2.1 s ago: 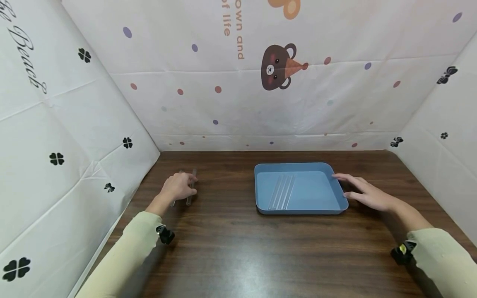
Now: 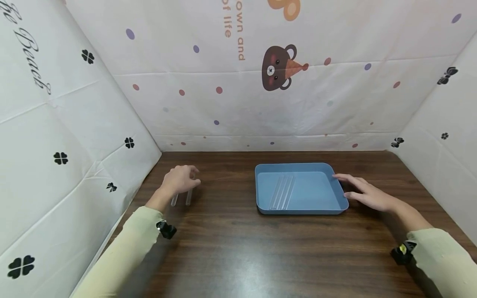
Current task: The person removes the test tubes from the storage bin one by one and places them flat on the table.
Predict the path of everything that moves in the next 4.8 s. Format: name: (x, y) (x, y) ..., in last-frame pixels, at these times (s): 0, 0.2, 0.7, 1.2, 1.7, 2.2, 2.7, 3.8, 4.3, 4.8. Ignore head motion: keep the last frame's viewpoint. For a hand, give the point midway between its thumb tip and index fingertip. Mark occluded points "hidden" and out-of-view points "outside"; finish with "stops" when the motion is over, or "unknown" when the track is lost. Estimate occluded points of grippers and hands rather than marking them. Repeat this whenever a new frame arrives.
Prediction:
left hand: (198, 177) (205, 177) (220, 176) (232, 176) (247, 176) (263, 178) (276, 178) (283, 187) stops

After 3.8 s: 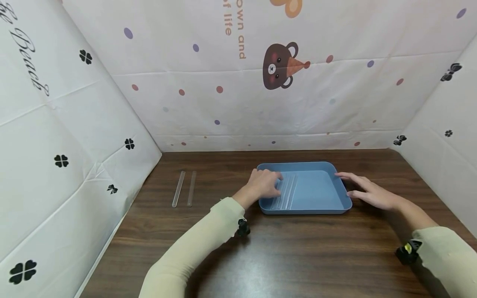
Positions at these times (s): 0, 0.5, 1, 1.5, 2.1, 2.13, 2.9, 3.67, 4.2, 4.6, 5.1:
clear test tube: (278, 192) (278, 192) (277, 192) (277, 191) (278, 191) (278, 191) (276, 187) (272, 184) (266, 182) (261, 179) (251, 179)
left hand: (285, 186) (285, 189) (285, 190) (285, 190) (286, 189) (286, 189) (285, 185) (283, 180) (274, 179) (269, 177) (258, 177)

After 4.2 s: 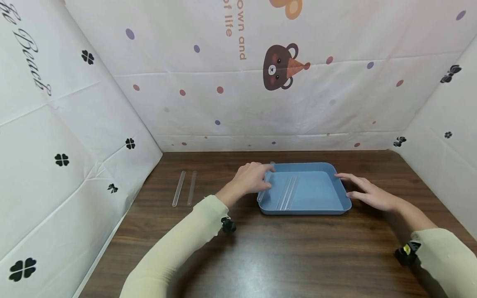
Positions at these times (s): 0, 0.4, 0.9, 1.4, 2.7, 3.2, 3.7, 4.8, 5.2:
clear test tube: (266, 182) (261, 180) (251, 179) (238, 178) (209, 181) (207, 186) stops
left hand: (274, 179) (268, 177) (258, 177) (245, 175) (214, 176) (212, 183) stops

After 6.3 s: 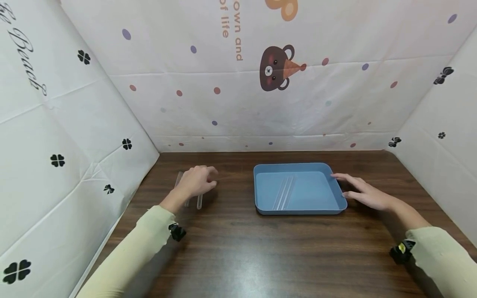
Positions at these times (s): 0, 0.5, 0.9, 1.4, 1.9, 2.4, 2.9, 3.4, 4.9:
left hand: (217, 180) (225, 177) (235, 177) (249, 175) (262, 178) (273, 178) (283, 183) (285, 190) (285, 197)

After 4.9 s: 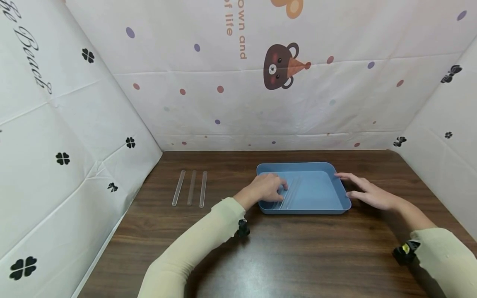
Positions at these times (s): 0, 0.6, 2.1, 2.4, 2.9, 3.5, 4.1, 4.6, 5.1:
clear test tube: (282, 192) (281, 191) (270, 181) (263, 181) (253, 178) (241, 177) (229, 175) (218, 175) (219, 181)
left hand: (289, 196) (288, 195) (277, 181) (270, 180) (259, 177) (247, 176) (234, 175) (222, 174) (222, 179)

